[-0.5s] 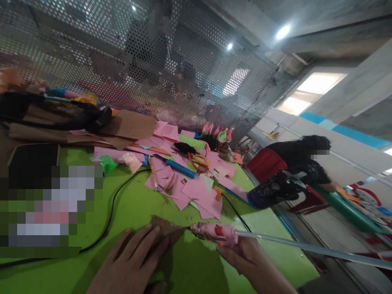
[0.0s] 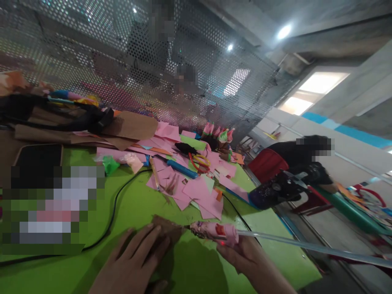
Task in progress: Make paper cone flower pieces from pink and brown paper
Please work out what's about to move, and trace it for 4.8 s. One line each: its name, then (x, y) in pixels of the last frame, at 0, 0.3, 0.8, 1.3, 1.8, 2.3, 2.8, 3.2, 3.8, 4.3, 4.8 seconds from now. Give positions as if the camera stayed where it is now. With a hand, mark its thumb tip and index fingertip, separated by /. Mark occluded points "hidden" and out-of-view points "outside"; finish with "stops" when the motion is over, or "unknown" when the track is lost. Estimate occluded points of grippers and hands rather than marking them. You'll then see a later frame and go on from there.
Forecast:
pink hot glue gun: (222, 234) (241, 214) (239, 200) (234, 208) stops
small brown paper piece: (168, 229) (168, 230) (168, 232) (168, 231) (165, 232) (163, 235) (160, 238) (159, 240) (159, 240) (164, 238) (167, 238)
left hand: (160, 275)/(169, 240) (151, 268)/(170, 241) (148, 269)/(167, 244) (152, 270)/(167, 243) (154, 279)/(158, 251) (149, 278)/(157, 248) (143, 278)/(158, 245) (142, 279)/(159, 245) (144, 279)/(161, 241) (149, 283)/(159, 247) (147, 282)/(158, 248)
right hand: (216, 244)/(218, 253) (238, 221)/(236, 235) (234, 208)/(241, 218) (206, 218)/(200, 215) (174, 215)/(164, 215) (171, 222)/(160, 222) (170, 232)/(156, 230) (168, 235)/(153, 231) (168, 237)/(155, 232) (178, 232)/(166, 226) (192, 234)/(180, 231)

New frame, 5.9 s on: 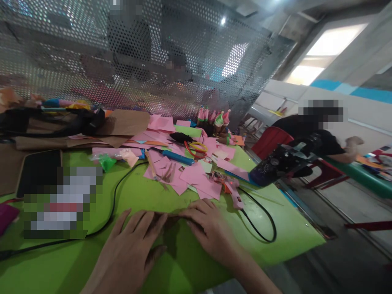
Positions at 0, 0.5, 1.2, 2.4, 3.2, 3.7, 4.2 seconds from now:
left hand: (158, 240)/(168, 216) (157, 241)/(166, 216) (153, 239)/(165, 217) (157, 241)/(165, 217) (157, 240)/(164, 218) (149, 241)/(166, 218) (145, 245)/(164, 222)
right hand: (190, 220)/(177, 215) (190, 220)/(178, 213) (187, 222)/(175, 210) (192, 221)/(181, 210) (188, 221)/(180, 210) (183, 222)/(172, 210) (176, 224)/(164, 213)

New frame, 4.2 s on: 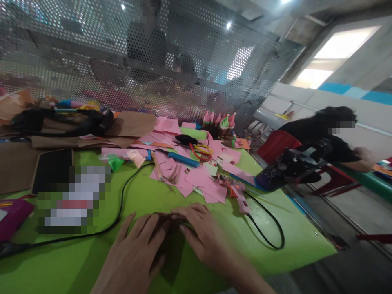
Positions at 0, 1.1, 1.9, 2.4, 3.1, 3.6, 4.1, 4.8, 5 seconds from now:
small brown paper piece: (175, 220) (163, 225) (164, 224) stops
left hand: (151, 246)/(170, 224) (149, 254)/(157, 231) (152, 254)/(156, 232) (151, 258)/(157, 232) (151, 258)/(156, 232) (149, 258)/(156, 233) (148, 257)/(156, 233) (146, 260)/(155, 234) (147, 260)/(155, 233)
right hand: (182, 226)/(171, 214) (174, 226)/(160, 215) (179, 222)/(167, 211) (187, 221)/(177, 209) (190, 223)/(179, 211) (193, 224)/(182, 212) (193, 224)/(182, 214) (199, 222)/(189, 210) (200, 220)/(193, 206)

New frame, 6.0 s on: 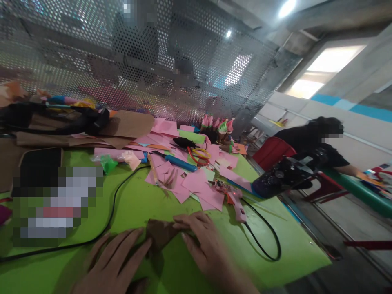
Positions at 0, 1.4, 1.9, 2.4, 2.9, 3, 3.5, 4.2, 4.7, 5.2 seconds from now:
right hand: (186, 233)/(175, 220) (172, 238)/(158, 224) (176, 233)/(164, 221) (172, 238)/(157, 226) (163, 237)/(149, 227) (166, 238)/(151, 226) (178, 233)/(166, 221) (182, 233)/(171, 221) (184, 233)/(173, 222) (191, 231)/(181, 219)

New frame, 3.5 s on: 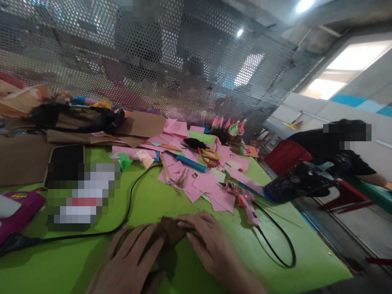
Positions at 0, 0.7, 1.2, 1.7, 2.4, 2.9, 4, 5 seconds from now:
small brown paper piece: (172, 230) (173, 230) (173, 230) (174, 230) (174, 232) (174, 231) (182, 221) (176, 161)
left hand: (158, 264)/(162, 238) (155, 267)/(163, 238) (157, 266)/(163, 239) (154, 266)/(163, 238) (156, 266)/(163, 238) (156, 265)/(164, 238) (165, 230)/(171, 216) (188, 165)/(191, 165)
right hand: (191, 232)/(180, 219) (195, 232)/(184, 220) (197, 232)/(186, 220) (204, 231)/(194, 218) (208, 233)/(198, 223) (197, 228)/(193, 223) (196, 230)/(191, 223) (184, 178)/(190, 168)

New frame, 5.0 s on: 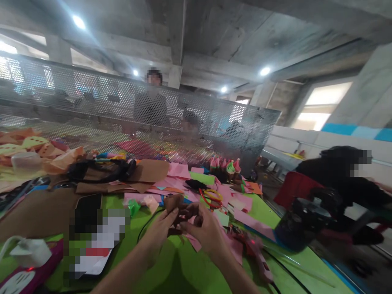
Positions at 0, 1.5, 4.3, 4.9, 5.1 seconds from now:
small brown paper piece: (175, 205) (180, 225) (184, 226) (185, 224) (188, 220)
left hand: (183, 208)/(188, 209) (181, 227)/(182, 224) unknown
right hand: (182, 221)/(187, 211) (192, 232)/(191, 225) (181, 240)/(180, 232) (184, 230)/(186, 230) (187, 225)/(190, 227)

